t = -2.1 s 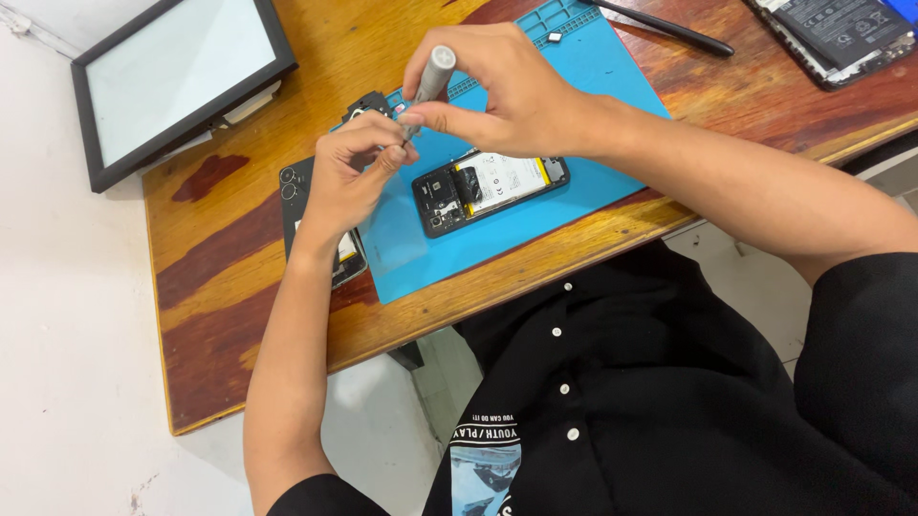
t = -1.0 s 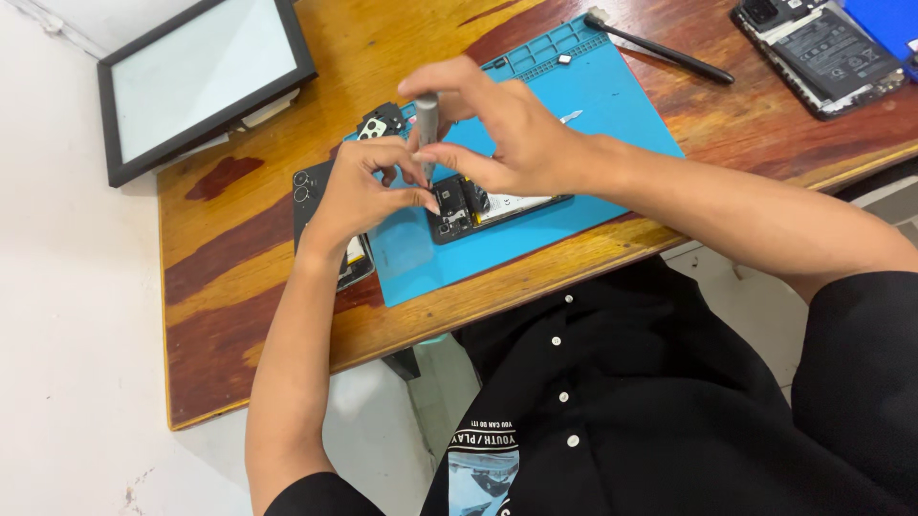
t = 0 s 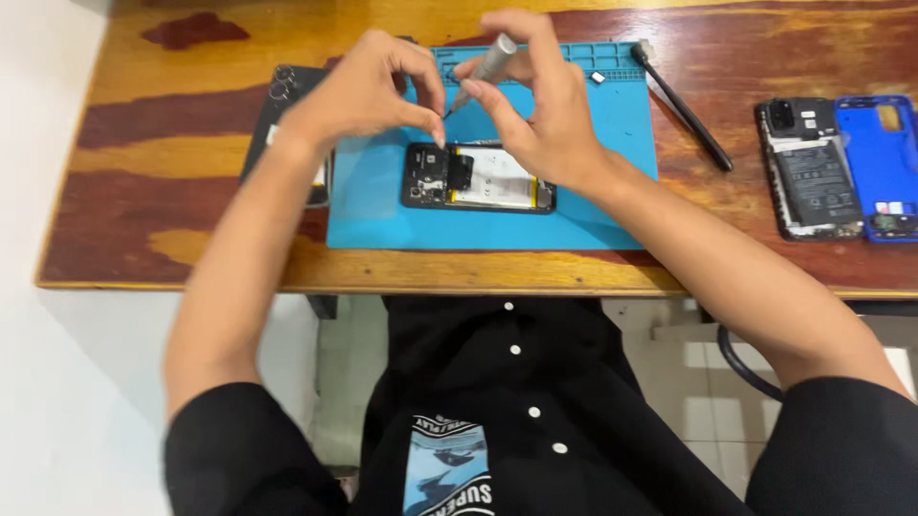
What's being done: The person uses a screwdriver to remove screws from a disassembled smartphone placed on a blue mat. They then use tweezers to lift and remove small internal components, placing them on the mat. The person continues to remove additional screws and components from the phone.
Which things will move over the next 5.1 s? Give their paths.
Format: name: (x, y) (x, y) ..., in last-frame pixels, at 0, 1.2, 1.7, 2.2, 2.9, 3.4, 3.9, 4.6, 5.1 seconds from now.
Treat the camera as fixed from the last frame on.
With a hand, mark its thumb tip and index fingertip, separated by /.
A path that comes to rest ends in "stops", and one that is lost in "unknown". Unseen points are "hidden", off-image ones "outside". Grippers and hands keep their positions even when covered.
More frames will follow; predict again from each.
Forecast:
silver precision screwdriver: (482, 75) (484, 98) (482, 100) (478, 101) (478, 105) (476, 106) (473, 106) (444, 130) (426, 140)
left hand: (441, 141)/(434, 122) (437, 129)/(427, 114) (438, 131)/(427, 112) (435, 133)/(424, 117) (428, 109)/(425, 101) (436, 114)/(432, 109) (430, 152)/(432, 141) (423, 196)/(424, 171) (415, 211)/(414, 175)
right hand: (471, 83)/(490, 22) (473, 109)/(481, 85) (469, 112)/(475, 85) (470, 117)/(472, 87) (469, 116)/(486, 91) (466, 120)/(476, 94) (464, 122)/(470, 79) (440, 147)/(461, 92) (427, 161)/(433, 113)

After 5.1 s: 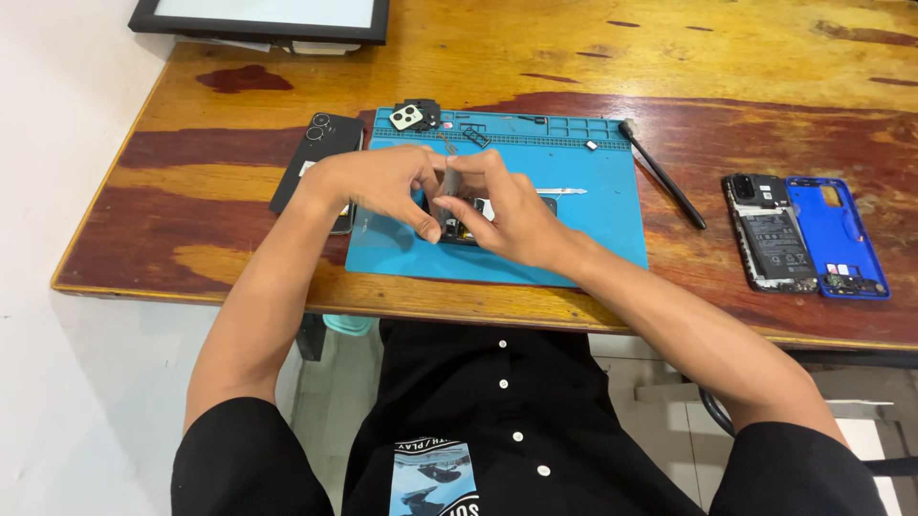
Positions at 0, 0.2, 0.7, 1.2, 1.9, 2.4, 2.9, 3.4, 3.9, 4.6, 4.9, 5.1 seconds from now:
silver precision screwdriver: (449, 186) (449, 186) (453, 188) (452, 188) (451, 192) (451, 194) (442, 200) (436, 209) (439, 209) (452, 201) (489, 163) (513, 144)
left hand: (432, 248)/(432, 219) (430, 251)/(434, 224) (432, 234)/(437, 212) (431, 233)/(432, 203) (428, 236)/(433, 207) (428, 238)/(433, 208) (428, 240)/(439, 213) (437, 187)/(448, 175) (446, 166)/(451, 154) (541, 167)/(545, 153) (575, 159)/(560, 155) (555, 147)/(557, 152)
right hand: (448, 204)/(458, 165) (446, 205)/(458, 166) (448, 203)/(461, 161) (449, 204)/(460, 165) (449, 205)/(461, 166) (447, 210)/(461, 171) (444, 221)/(447, 187) (442, 231)/(441, 200) (438, 239)/(446, 204) (444, 227)/(451, 183) (472, 188)/(493, 137) (497, 162)/(527, 111)

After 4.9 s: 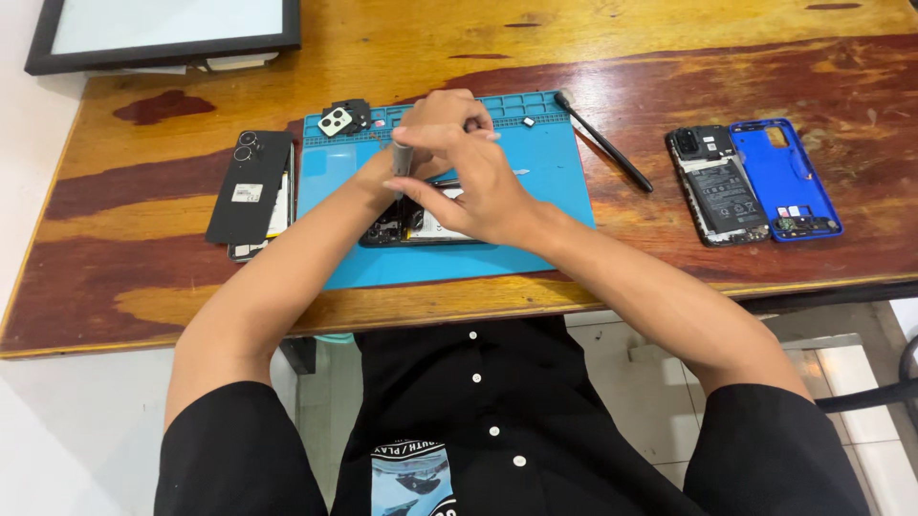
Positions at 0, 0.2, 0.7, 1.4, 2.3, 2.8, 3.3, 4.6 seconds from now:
silver precision screwdriver: (402, 161) (418, 137) (490, 39) (462, 73) (454, 85) (404, 143) (374, 179) (354, 199)
left hand: (505, 139)/(492, 137) (477, 131)/(484, 136) (420, 138)/(419, 137) (413, 96)/(420, 125) (418, 103)/(422, 135) (366, 211)/(371, 209) (346, 245)/(359, 237) (327, 156)/(326, 154)
right hand: (393, 188)/(397, 133) (409, 158)/(421, 101) (474, 49)/(516, 5) (455, 84)/(492, 46) (447, 93)/(479, 57) (402, 158)/(425, 111) (370, 200)/(371, 153) (366, 219)/(350, 179)

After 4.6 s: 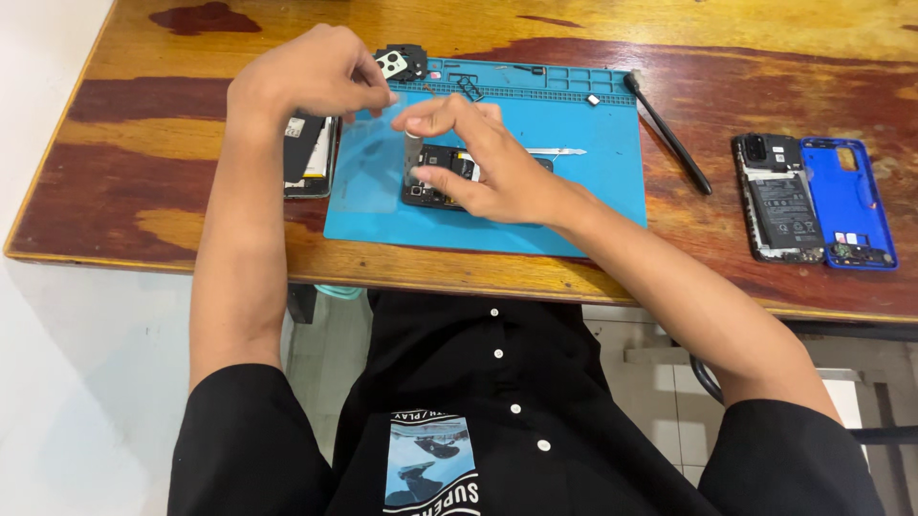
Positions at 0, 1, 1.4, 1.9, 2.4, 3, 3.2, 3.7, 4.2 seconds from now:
silver precision screwdriver: (413, 151) (454, 115) (489, 87) (526, 57) (562, 29) (544, 42) stops
thin metal pry tool: (536, 151) (536, 151) (536, 151) (551, 161) (516, 158) stops
left hand: (382, 101)/(380, 99) (525, 148)/(528, 118) (528, 132)/(520, 127) (539, 156)/(546, 147) (516, 90)/(509, 91) (484, 42)/(482, 82) stops
right hand: (421, 175)/(414, 128) (454, 134)/(478, 82) unknown

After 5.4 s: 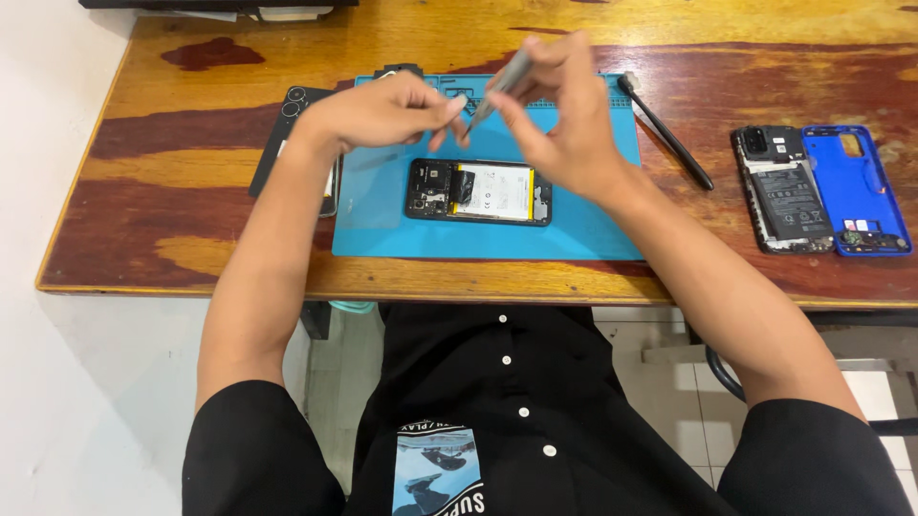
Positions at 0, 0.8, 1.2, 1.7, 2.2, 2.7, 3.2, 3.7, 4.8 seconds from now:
silver precision screwdriver: (501, 86) (462, 137) (452, 145) (451, 134) (454, 144) (462, 136) (548, 92) (588, 71) (510, 163)
thin metal pry tool: (518, 165) (518, 165) (518, 165) (518, 165) (518, 165) (518, 165) (518, 165) (518, 165) (505, 179)
left hand: (461, 109)/(458, 146) (442, 82)/(442, 182) (431, 66)/(435, 162) (425, 53)/(435, 129) (448, 89)/(425, 136) (450, 95)/(426, 138) (464, 131)/(427, 140) (421, 76)/(387, 78) (410, 109)/(369, 98)
right hand: (494, 96)/(533, 62) (458, 156)/(467, 115) (454, 160)/(454, 127) (458, 147)/(468, 124) (458, 167)/(465, 120) (458, 153)/(477, 116) (534, 100)/(548, 51) (574, 72)/(578, 43) (500, 244)/(516, 163)

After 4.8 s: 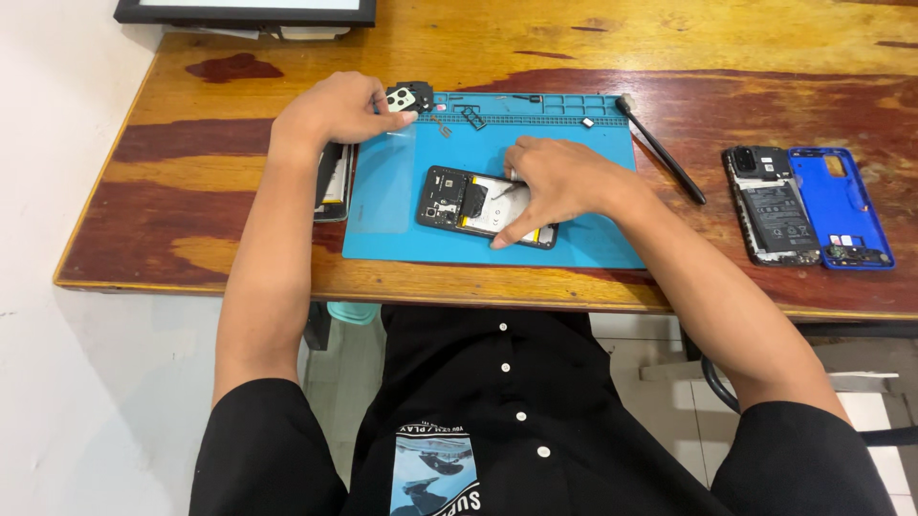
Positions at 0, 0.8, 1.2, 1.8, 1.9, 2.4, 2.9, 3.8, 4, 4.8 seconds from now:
silver precision screwdriver: (514, 175) (523, 170) (540, 136) (583, 93) (585, 88) (595, 81) (579, 95) (547, 107) (550, 100) (519, 97)
opened black smartphone with white battery: (488, 206) (492, 207) (492, 168) (490, 136) (491, 132) (486, 165) (476, 125) (444, 58) (458, 99) (429, 124)
thin metal pry tool: (509, 189) (518, 172) (523, 163) (577, 99) (580, 104) (591, 101) (593, 133) (533, 206) stops
left hand: (420, 123)/(382, 113) (459, 216)/(458, 172) (461, 177)/(455, 143) (458, 132)/(456, 111) (460, 123)/(464, 102) (454, 187)/(467, 148) (454, 115)/(447, 102) (412, 3)/(407, 39) (451, 52)/(443, 59) (434, 108)/(419, 67)
right hand: (503, 251)/(519, 175) (507, 248)/(530, 187) (502, 173)/(526, 143) (539, 74)/(574, 102) (541, 69)/(578, 99) (555, 51)/(586, 91) (547, 95)/(581, 109) (510, 124)/(532, 63) (506, 117)/(532, 91) (508, 104)/(512, 93)

